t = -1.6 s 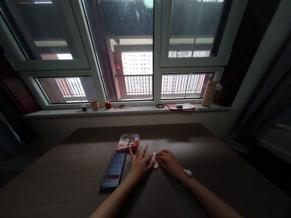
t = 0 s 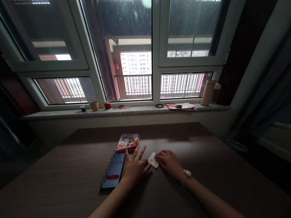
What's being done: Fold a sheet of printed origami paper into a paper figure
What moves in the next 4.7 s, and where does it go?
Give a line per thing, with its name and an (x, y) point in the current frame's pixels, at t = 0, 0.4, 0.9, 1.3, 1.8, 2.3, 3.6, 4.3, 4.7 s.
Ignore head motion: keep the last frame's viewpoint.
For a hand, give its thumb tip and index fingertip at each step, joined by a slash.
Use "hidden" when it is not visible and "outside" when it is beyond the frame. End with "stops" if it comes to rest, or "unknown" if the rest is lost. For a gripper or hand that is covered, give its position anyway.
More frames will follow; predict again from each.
left hand: (152, 164)/(151, 161) (150, 163)/(150, 161) (153, 161)/(155, 153) (152, 157)/(154, 152) (152, 159)/(154, 152) (154, 161)/(154, 153) (150, 167)/(150, 161) (153, 160)/(154, 154) (153, 160)/(155, 153)

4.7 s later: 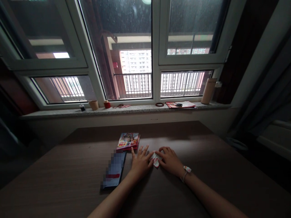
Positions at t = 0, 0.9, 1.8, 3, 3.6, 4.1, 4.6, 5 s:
left hand: (154, 159)/(155, 152) (155, 160)/(155, 152) (154, 162)/(153, 155) (151, 162)/(151, 159) (152, 162)/(152, 158) (153, 165)/(152, 158) (153, 167)/(153, 158) (159, 169)/(154, 159)
right hand: (158, 160)/(154, 152) (161, 161)/(163, 160) (159, 161)/(155, 155) (161, 161)/(160, 156) (164, 158)/(159, 156) (161, 158)/(159, 155) (161, 157)/(161, 159) (160, 157)/(161, 157)

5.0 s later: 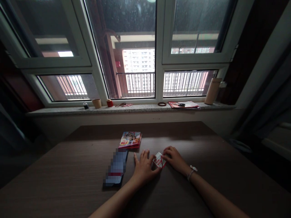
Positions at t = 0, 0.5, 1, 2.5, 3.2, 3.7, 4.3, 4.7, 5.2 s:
left hand: (161, 168)/(156, 158) (159, 165)/(155, 156) (156, 163)/(155, 158) (158, 162)/(156, 157) stops

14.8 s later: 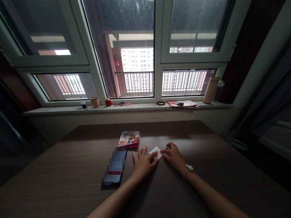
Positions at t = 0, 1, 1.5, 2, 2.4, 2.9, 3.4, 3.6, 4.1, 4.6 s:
right hand: (163, 153)/(160, 150) (163, 152)/(161, 149) (160, 153)/(160, 153) (160, 156)/(160, 153) (160, 159)/(160, 153) (160, 162)/(160, 153) (160, 155)/(161, 154) (160, 157)/(161, 154) (160, 161)/(160, 153) (160, 161)/(160, 153)

